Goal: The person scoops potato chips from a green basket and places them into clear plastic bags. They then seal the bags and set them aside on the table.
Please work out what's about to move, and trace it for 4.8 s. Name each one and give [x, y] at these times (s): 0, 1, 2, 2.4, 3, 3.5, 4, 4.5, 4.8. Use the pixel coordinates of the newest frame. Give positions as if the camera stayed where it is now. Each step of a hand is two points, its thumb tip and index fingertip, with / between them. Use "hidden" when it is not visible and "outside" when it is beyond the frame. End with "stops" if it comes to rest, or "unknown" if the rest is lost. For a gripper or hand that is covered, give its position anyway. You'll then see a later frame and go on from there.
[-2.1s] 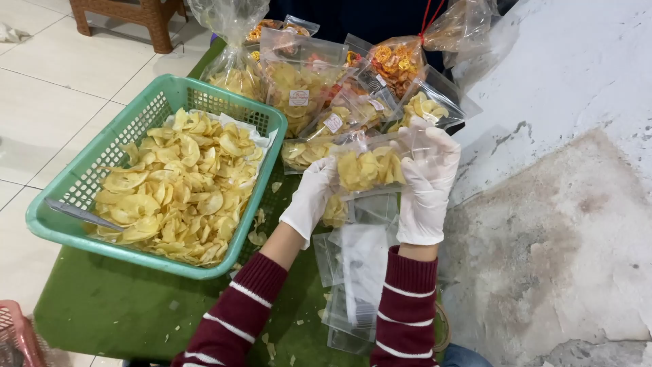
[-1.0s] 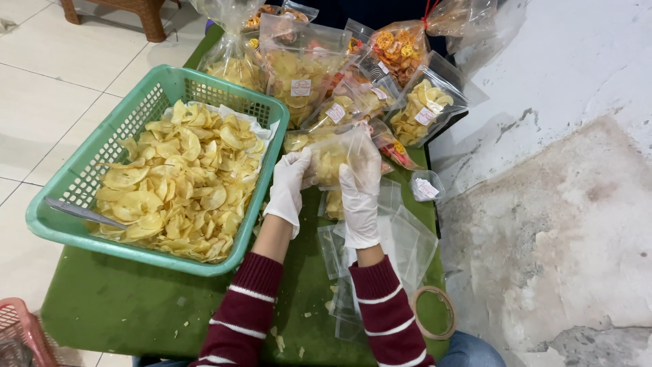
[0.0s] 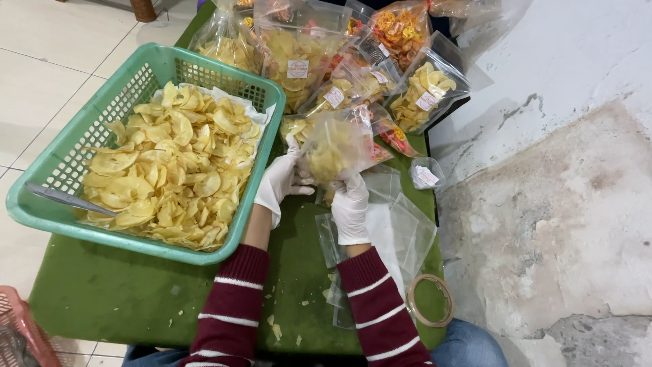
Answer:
clear plastic bag of potato chips: [334, 151] [347, 161] [354, 151] [358, 145] [343, 125] [348, 131] [362, 144] [377, 152] [377, 156]
left hand: [302, 129]/[310, 164] [325, 166]/[314, 172] [308, 141]/[320, 165] [326, 161]/[321, 170] [321, 152]/[315, 160] [322, 154]/[317, 161] [325, 159]/[320, 165] [322, 137]/[333, 162] [338, 160]/[323, 170]
right hand: [333, 179]/[334, 178] [353, 173]/[354, 177] [361, 172]/[362, 173] [361, 169]/[365, 167] [344, 168]/[354, 159] [359, 165]/[338, 166] [353, 177]/[346, 172] [357, 179]/[353, 173] [356, 178]/[351, 174]

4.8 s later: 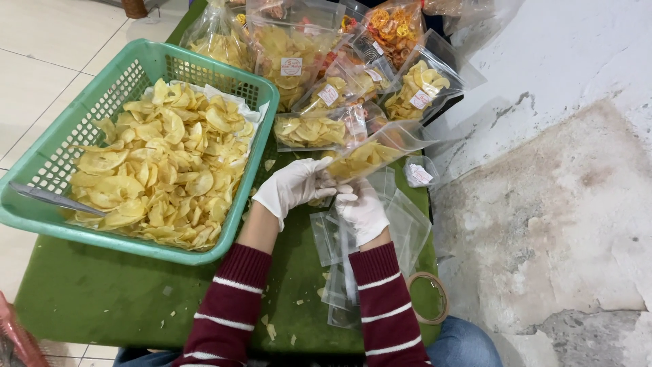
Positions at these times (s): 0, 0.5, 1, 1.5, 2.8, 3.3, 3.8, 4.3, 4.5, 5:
clear plastic bag of potato chips: [371, 154] [368, 140] [327, 120] [334, 161] [327, 189] [318, 193] [318, 197] [317, 195] [316, 198] [325, 194]
left hand: [332, 158]/[317, 168] [313, 130]/[313, 145] [341, 136]/[317, 112] [318, 129]/[321, 140] [336, 155]/[327, 145] [339, 153]/[330, 139] [330, 143]/[330, 143] [317, 136]/[329, 136] [324, 153]/[323, 156] [332, 144]/[311, 114]
right hand: [351, 176]/[346, 172] [350, 173]/[342, 171] [348, 157]/[337, 170] [354, 157]/[356, 165] [355, 155]/[359, 164] [340, 159]/[346, 167] [350, 159]/[347, 169] [350, 158]/[349, 169] [350, 160]/[347, 173] [359, 160]/[355, 172]

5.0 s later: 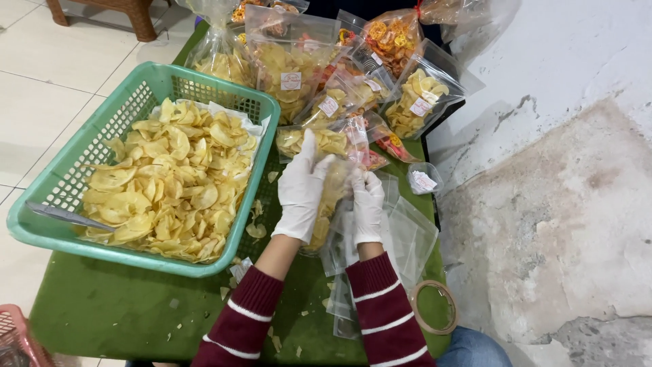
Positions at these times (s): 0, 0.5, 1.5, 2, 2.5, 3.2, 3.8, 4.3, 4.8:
clear plastic bag of potato chips: [326, 206] [310, 204] [303, 209] [316, 212] [319, 216] stops
small handful of potato chips: hidden hidden [327, 144] [318, 171] hidden hidden hidden hidden hidden
small handful of potato chips: hidden hidden hidden hidden hidden hidden hidden [309, 136] [335, 148]
left hand: [330, 156]/[309, 128] [223, 131]/[226, 127] [329, 141]/[332, 124] [320, 163]/[325, 154] [317, 164]/[323, 146] [193, 158]/[197, 145] [216, 191]/[217, 185] [318, 146]/[311, 136] [333, 155]/[329, 136]
right hand: [359, 171]/[355, 183] [349, 170]/[345, 182] [341, 171]/[337, 182] [349, 171]/[347, 182] stops

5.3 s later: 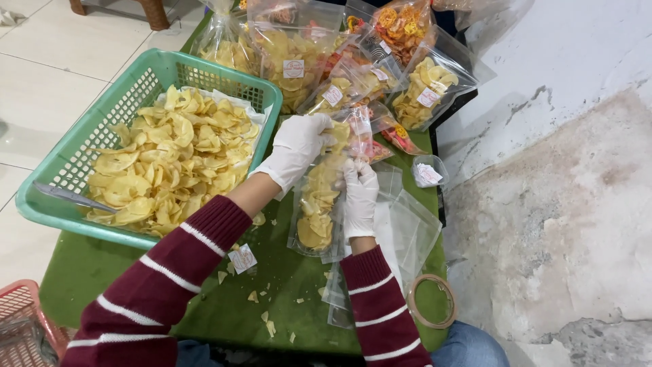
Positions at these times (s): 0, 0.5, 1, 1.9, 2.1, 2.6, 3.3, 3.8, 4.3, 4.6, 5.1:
clear plastic bag of potato chips: [319, 202] [318, 202] [322, 206] [319, 195] [315, 193] [314, 201] [306, 203] stops
small handful of potato chips: [335, 140] [329, 158] hidden hidden hidden hidden hidden hidden hidden hidden hidden
left hand: [335, 141]/[332, 125] [325, 152]/[326, 143] [327, 160]/[329, 153] [326, 157]/[327, 149] [328, 147]/[332, 146] [331, 155]/[334, 155] [329, 164]/[334, 168] [332, 164]/[337, 169] [331, 158]/[335, 161] [332, 163]/[336, 165] [330, 163]/[333, 168]
right hand: [350, 159]/[347, 170] [350, 159]/[347, 169] [349, 155]/[345, 169] [360, 164]/[359, 172] [369, 155]/[358, 148] [385, 158]/[358, 144] [352, 165]/[322, 164] [329, 174]/[321, 169] [333, 172]/[323, 177] [319, 202]/[325, 190] [311, 204]/[319, 181]

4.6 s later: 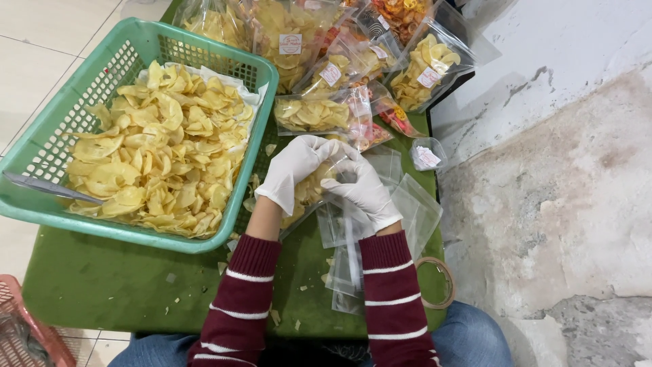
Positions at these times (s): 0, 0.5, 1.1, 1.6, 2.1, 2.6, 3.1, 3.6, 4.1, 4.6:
left hand: [336, 146]/[339, 148] [333, 146]/[335, 151] [343, 185]/[333, 143] [336, 187]/[335, 139] [345, 171]/[338, 137] [326, 145]/[324, 146] [327, 151]/[323, 150] [330, 153]/[329, 152] [331, 155]/[329, 152] [329, 144]/[325, 145]
right hand: [323, 187]/[329, 174] [315, 189]/[323, 165] [324, 171]/[331, 170] [322, 172]/[328, 169] [325, 165]/[330, 159] [363, 143]/[349, 135] [364, 147]/[346, 130] [353, 158]/[323, 161] [358, 160]/[333, 139] [368, 152]/[332, 159]

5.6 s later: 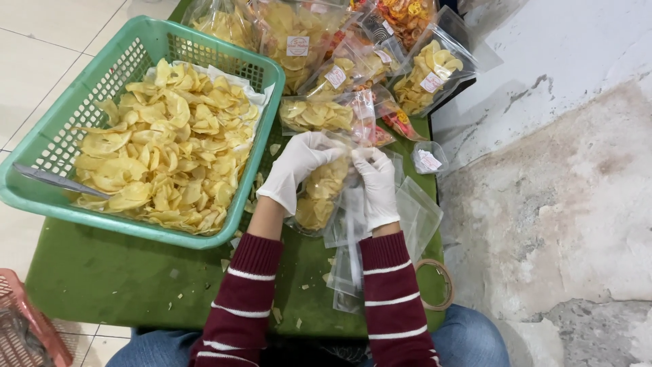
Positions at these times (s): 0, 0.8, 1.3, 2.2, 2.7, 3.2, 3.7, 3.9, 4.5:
clear plastic bag of potato chips: [323, 185] [328, 182] [326, 181] [329, 176] [340, 171] [334, 128] [342, 109] [352, 113] [352, 113]
left hand: [345, 153]/[339, 146] [344, 148]/[336, 147] [343, 146]/[335, 145] [336, 133]/[331, 135] [353, 183]/[347, 154] [341, 126]/[320, 94] [334, 140]/[319, 112] [334, 141]/[321, 114] [325, 133]/[316, 111]
right hand: [350, 152]/[354, 156] [351, 153]/[356, 152] [352, 156]/[356, 158] [350, 146]/[350, 147] [372, 145]/[371, 150] [334, 167]/[342, 141] [354, 147]/[368, 126] [354, 175]/[364, 158] [354, 179]/[354, 168]

